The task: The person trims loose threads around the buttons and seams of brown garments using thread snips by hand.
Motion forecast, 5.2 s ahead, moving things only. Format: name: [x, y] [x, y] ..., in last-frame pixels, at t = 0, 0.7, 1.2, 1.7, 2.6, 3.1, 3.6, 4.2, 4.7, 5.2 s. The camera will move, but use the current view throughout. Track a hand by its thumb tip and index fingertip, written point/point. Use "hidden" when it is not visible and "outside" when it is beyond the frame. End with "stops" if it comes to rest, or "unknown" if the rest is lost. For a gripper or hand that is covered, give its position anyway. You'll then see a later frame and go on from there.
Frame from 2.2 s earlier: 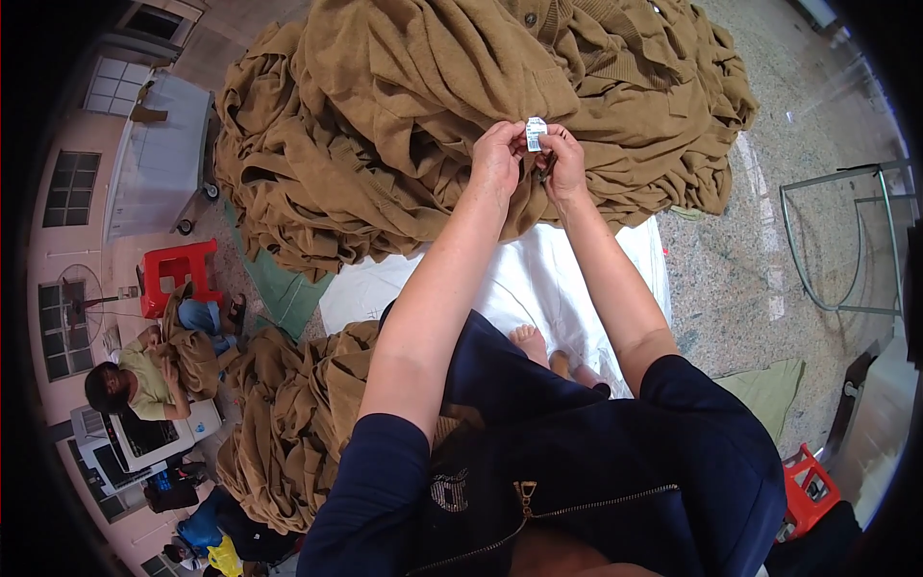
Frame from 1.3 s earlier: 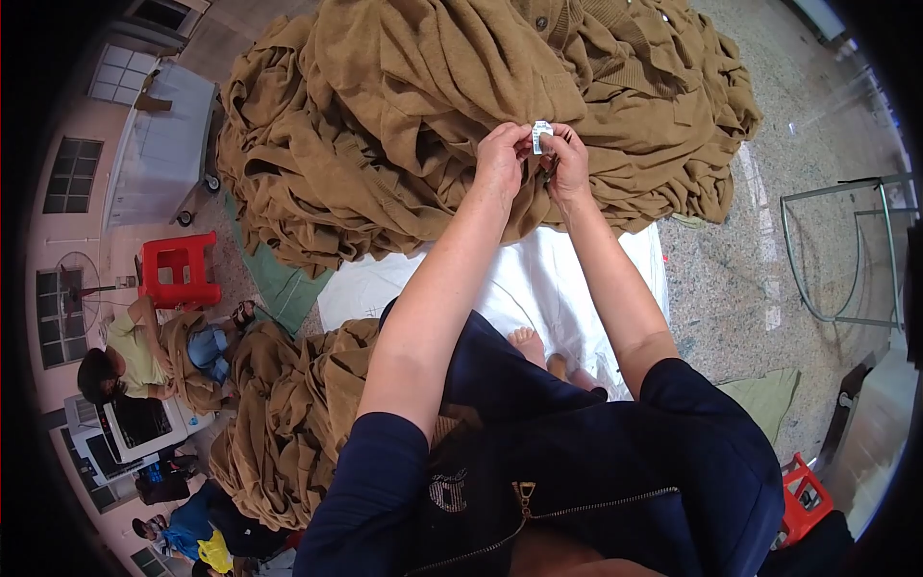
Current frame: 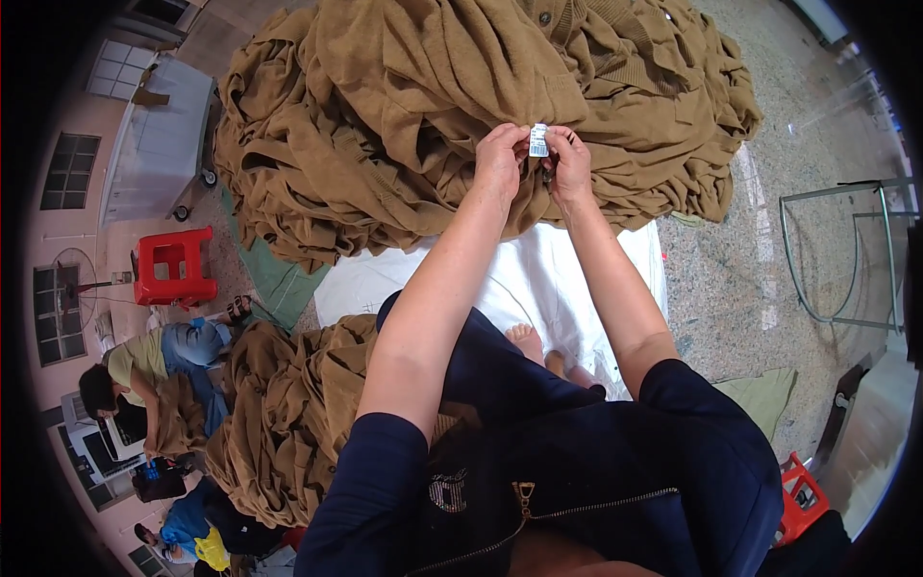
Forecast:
thread snips: [549, 169] [552, 172] [554, 170] [554, 172] hidden hidden hidden [546, 168] [566, 247] [577, 304]
brown knit cardigan: [459, 84] [459, 83] [461, 82] [463, 83] [463, 84] [462, 83] [462, 81] [461, 86] [462, 105] [369, 291]
left hand: [523, 128]/[519, 128] [525, 128]/[519, 128] [526, 130]/[519, 131] [527, 130]/[524, 130] [523, 133]/[520, 133] [525, 133]/[523, 133] [528, 133]/[526, 134] [528, 134]/[528, 137] [530, 151]/[532, 150] [564, 266]/[563, 261]
right hand: [549, 132]/[546, 133] [550, 135]/[548, 134] [550, 131]/[550, 132] [553, 134]/[552, 135] [551, 136]/[549, 136] [552, 138]/[550, 138] [545, 137]/[544, 138] [548, 146]/[541, 142] [545, 161]/[546, 158] [570, 281]/[565, 287]

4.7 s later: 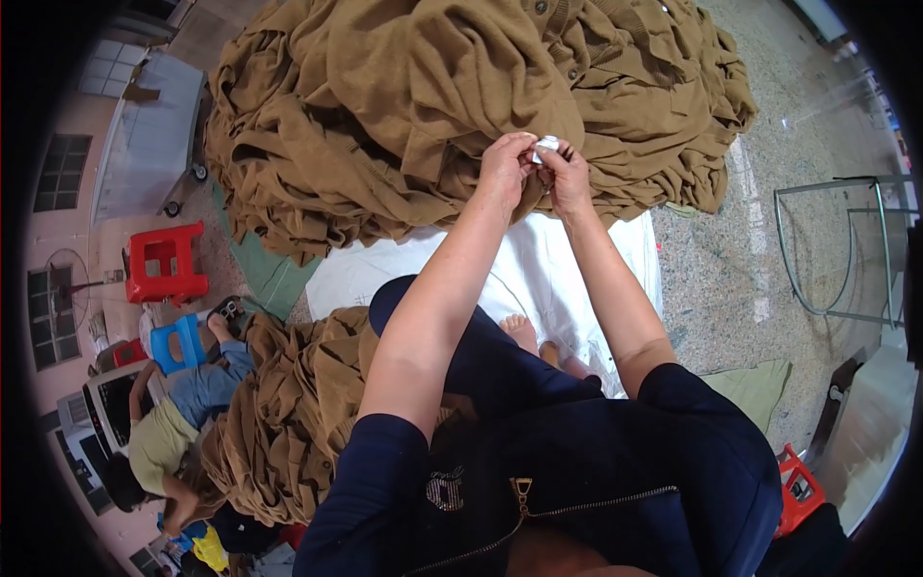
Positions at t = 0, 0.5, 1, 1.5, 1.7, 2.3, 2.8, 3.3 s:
thread snips: [562, 235] [572, 293] [541, 279] [421, 394] [411, 447] [462, 447] [417, 359] [382, 279]
brown knit cardigan: [459, 89] [362, 279] stops
brown knit cardigan with dark buttons: hidden [373, 386] [393, 395] [380, 420] [372, 455] [389, 440] [406, 446] [413, 414]
left hand: [527, 138]/[529, 137] [560, 254]/[559, 249] [407, 433]/[364, 412] [342, 486]/[332, 485] [398, 489]/[379, 495] [421, 487]/[411, 481] [437, 497]/[418, 492] [422, 490]/[394, 491]
right hand: [542, 149]/[543, 146] [565, 270]/[560, 275] [522, 257]/[523, 263] [420, 400]/[400, 396] [411, 450]/[363, 444] [472, 456]/[449, 459] [379, 408]/[384, 393] [372, 288]/[379, 288]

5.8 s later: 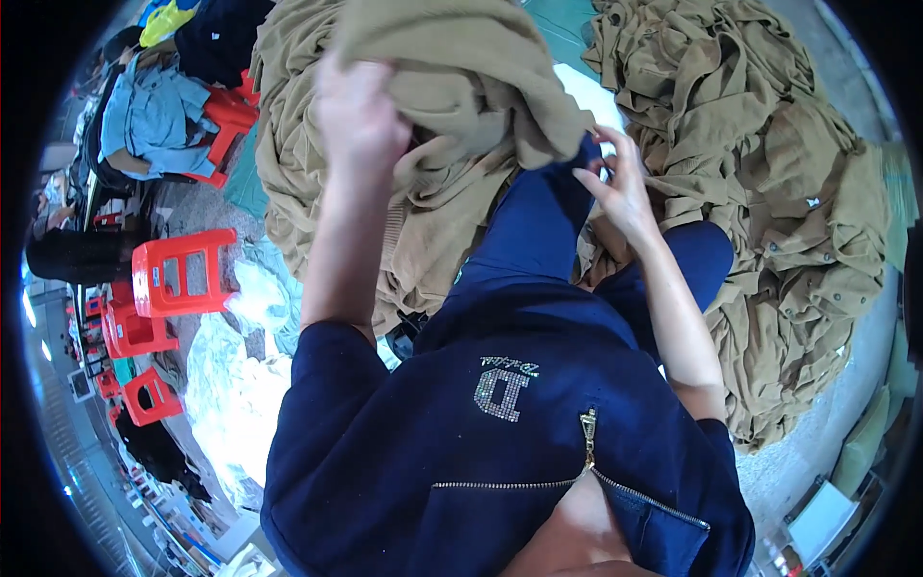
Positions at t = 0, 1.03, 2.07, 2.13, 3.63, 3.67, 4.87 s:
thread snips: [606, 173] [733, 293] [663, 238] [662, 238] hidden hidden [704, 359]
brown knit cardigan with dark buttons: [454, 87] [587, 216] [549, 202] [546, 204] [658, 121] [679, 117] [579, 238]
left hand: [380, 58]/[401, 33] [475, 218]/[476, 214] [391, 165]/[396, 151] [394, 165]/[399, 151] outside outside [444, 189]/[450, 158]
right hand: [577, 174]/[591, 131] [737, 281]/[740, 277] [641, 240]/[645, 237] [641, 240]/[645, 237] [807, 279]/[807, 279] [823, 285]/[824, 284] [696, 348]/[697, 341]

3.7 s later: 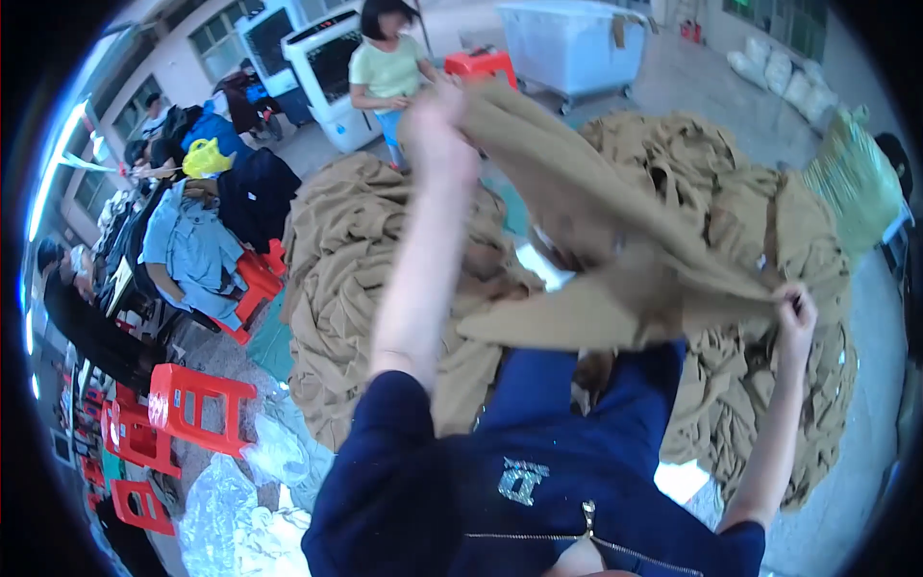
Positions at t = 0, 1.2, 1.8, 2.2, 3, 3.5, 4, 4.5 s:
thread snips: hidden [711, 438] [826, 398] [630, 415] [670, 428] [685, 433] [681, 427] [683, 418]
brown knit cardigan with dark buttons: [606, 252] [569, 381] [605, 367] [592, 346] [620, 373] [597, 377] [580, 377] [577, 368]
left hand: [451, 108]/[459, 106] [450, 362]/[452, 335] [455, 274]/[457, 266] [586, 345]/[590, 344] [431, 333]/[444, 326] [544, 424]/[542, 417] [543, 431]/[542, 424] [554, 417]/[550, 408]
right hand: [772, 306]/[772, 304] [700, 432]/[700, 428] [806, 383]/[812, 380] [627, 385]/[626, 363] [737, 424]/[742, 421] [679, 427]/[686, 418] [680, 422]/[687, 413] [680, 413]/[686, 406]

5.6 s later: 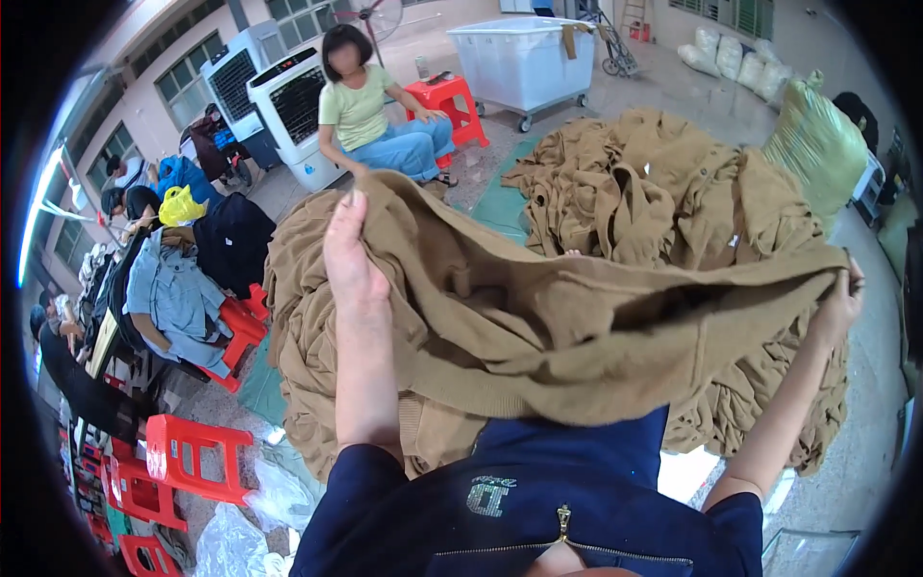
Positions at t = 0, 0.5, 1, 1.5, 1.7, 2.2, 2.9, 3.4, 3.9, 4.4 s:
thread snips: hidden [627, 406] [581, 407] [608, 375] [612, 369] [598, 376] hidden hidden [634, 386] [632, 382]
brown knit cardigan with dark buttons: [577, 332] [615, 335] [586, 340] [554, 336] [550, 337] [563, 343] [613, 385] [609, 382] [605, 375] [598, 375]
left hand: [364, 203]/[376, 193] [587, 362]/[595, 355] [565, 381]/[564, 362] [575, 383]/[581, 364] [573, 373]/[573, 364] [563, 345]/[560, 338] [557, 338]/[558, 328] [609, 360]/[612, 361] [606, 368]/[606, 359] [604, 387]/[605, 377]
right hand: [837, 267]/[837, 258] [611, 385]/[606, 364] [579, 388]/[577, 373] [582, 374]/[587, 358] [590, 369]/[596, 354] [575, 380]/[587, 362] [725, 341]/[718, 320] [631, 374]/[627, 366] [622, 378]/[617, 366] [617, 388]/[623, 370]

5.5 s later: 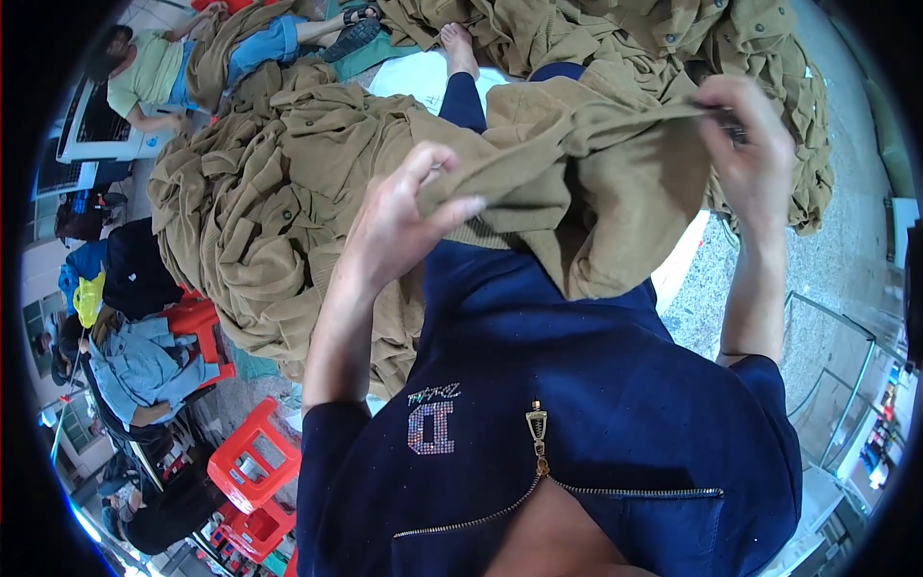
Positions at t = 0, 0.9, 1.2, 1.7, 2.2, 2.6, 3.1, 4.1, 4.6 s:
thread snips: [733, 130] [559, 218] [545, 216] [554, 184] [604, 152] [641, 230] [571, 240] hidden hidden
brown knit cardigan with dark buttons: [591, 180] [521, 171] [525, 170] [537, 174] [541, 176] [516, 178] [506, 168] [534, 181] outside
left hand: [455, 185]/[443, 163] [479, 165]/[501, 162] [496, 198]/[507, 176] [515, 187]/[504, 157] [412, 176]/[408, 170] [412, 161]/[425, 148] [507, 205]/[498, 166] [409, 185]/[405, 177] [379, 213]/[354, 208]
right hand: [703, 117]/[699, 99] [534, 190]/[526, 179] [532, 188]/[527, 180] [537, 176]/[538, 158] [587, 155]/[586, 135] [589, 169]/[589, 154] [529, 200]/[530, 188] [505, 237]/[482, 221] outside

